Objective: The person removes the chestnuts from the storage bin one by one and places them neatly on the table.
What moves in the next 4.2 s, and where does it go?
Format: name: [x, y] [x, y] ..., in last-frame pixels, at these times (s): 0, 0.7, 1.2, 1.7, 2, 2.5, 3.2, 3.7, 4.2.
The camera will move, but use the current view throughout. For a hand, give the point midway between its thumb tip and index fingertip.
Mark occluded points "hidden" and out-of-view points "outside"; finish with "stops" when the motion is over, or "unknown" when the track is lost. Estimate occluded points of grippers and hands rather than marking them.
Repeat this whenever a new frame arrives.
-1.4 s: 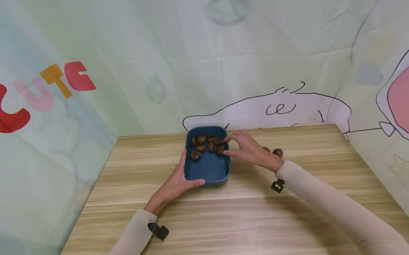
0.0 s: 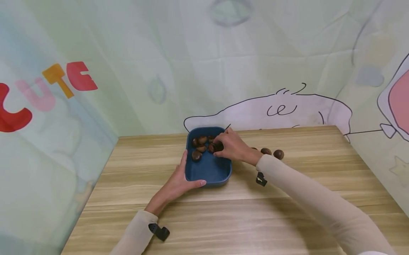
brown chestnut: [212, 148] [212, 148] [211, 148] [212, 149] [211, 149] [216, 148] [228, 149] [242, 149] [254, 152]
right hand: [206, 149] [204, 148] [203, 148] [203, 149] [202, 149] [207, 148] [220, 149] [234, 149] [245, 152]

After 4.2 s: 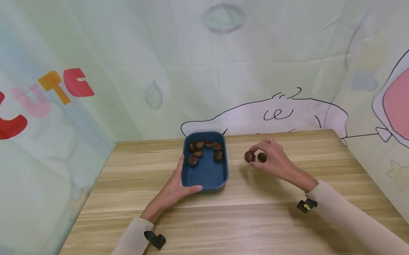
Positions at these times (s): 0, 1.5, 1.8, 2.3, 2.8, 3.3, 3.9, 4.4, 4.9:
brown chestnut: [250, 157] [280, 159] [284, 160] [287, 160] stops
right hand: [242, 156] [272, 160] [275, 161] [277, 161] [280, 159] [281, 159] [280, 156] [271, 151] [259, 147]

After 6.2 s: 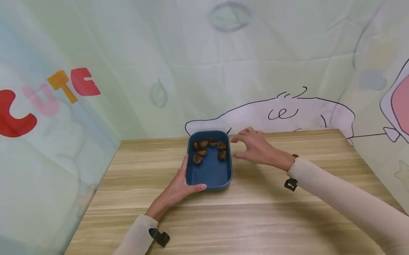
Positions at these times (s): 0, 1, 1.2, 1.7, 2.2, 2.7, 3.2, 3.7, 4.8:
brown chestnut: [222, 155] [222, 155] [222, 155] [222, 156] [221, 157] [224, 153] [227, 157] [238, 156] [255, 164]
right hand: [224, 149] [211, 155] [212, 155] [212, 156] [214, 157] [213, 154] [218, 157] [228, 157] [246, 165]

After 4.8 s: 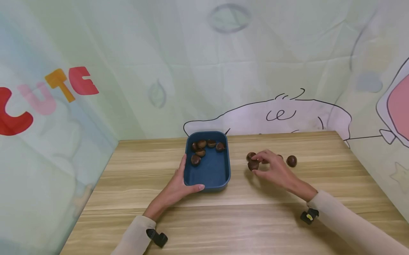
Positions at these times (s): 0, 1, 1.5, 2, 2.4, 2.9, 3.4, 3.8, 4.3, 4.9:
right hand: [244, 165] [246, 170] [244, 170] [244, 170] [246, 170] [245, 164] [234, 157] [224, 154] [216, 153] [206, 154]

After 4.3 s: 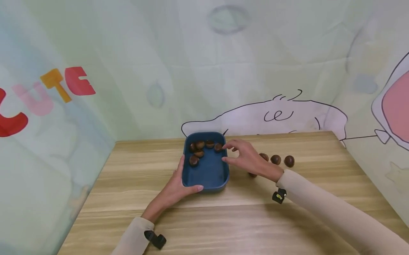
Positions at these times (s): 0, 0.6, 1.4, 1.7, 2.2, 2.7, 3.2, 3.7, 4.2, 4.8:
brown chestnut: [194, 161] [194, 161] [194, 161] [194, 161] [194, 161] [193, 161] [193, 163] [193, 163] [199, 158] [219, 156]
right hand: [214, 153] [204, 154] [194, 161] [192, 159] [190, 158] [187, 160] [185, 162] [185, 162] [191, 159] [209, 156]

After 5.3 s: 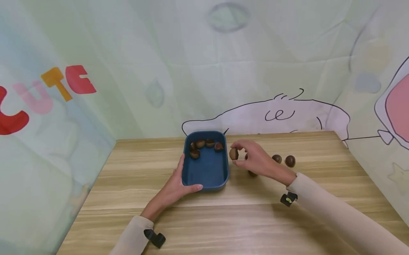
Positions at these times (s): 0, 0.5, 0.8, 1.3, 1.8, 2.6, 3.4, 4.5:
brown chestnut: [233, 154] [247, 157] [251, 159] [258, 164] [263, 167] [266, 170] stops
right hand: [224, 154] [237, 157] [242, 159] [249, 162] [255, 166] [259, 169] [260, 169] [256, 156]

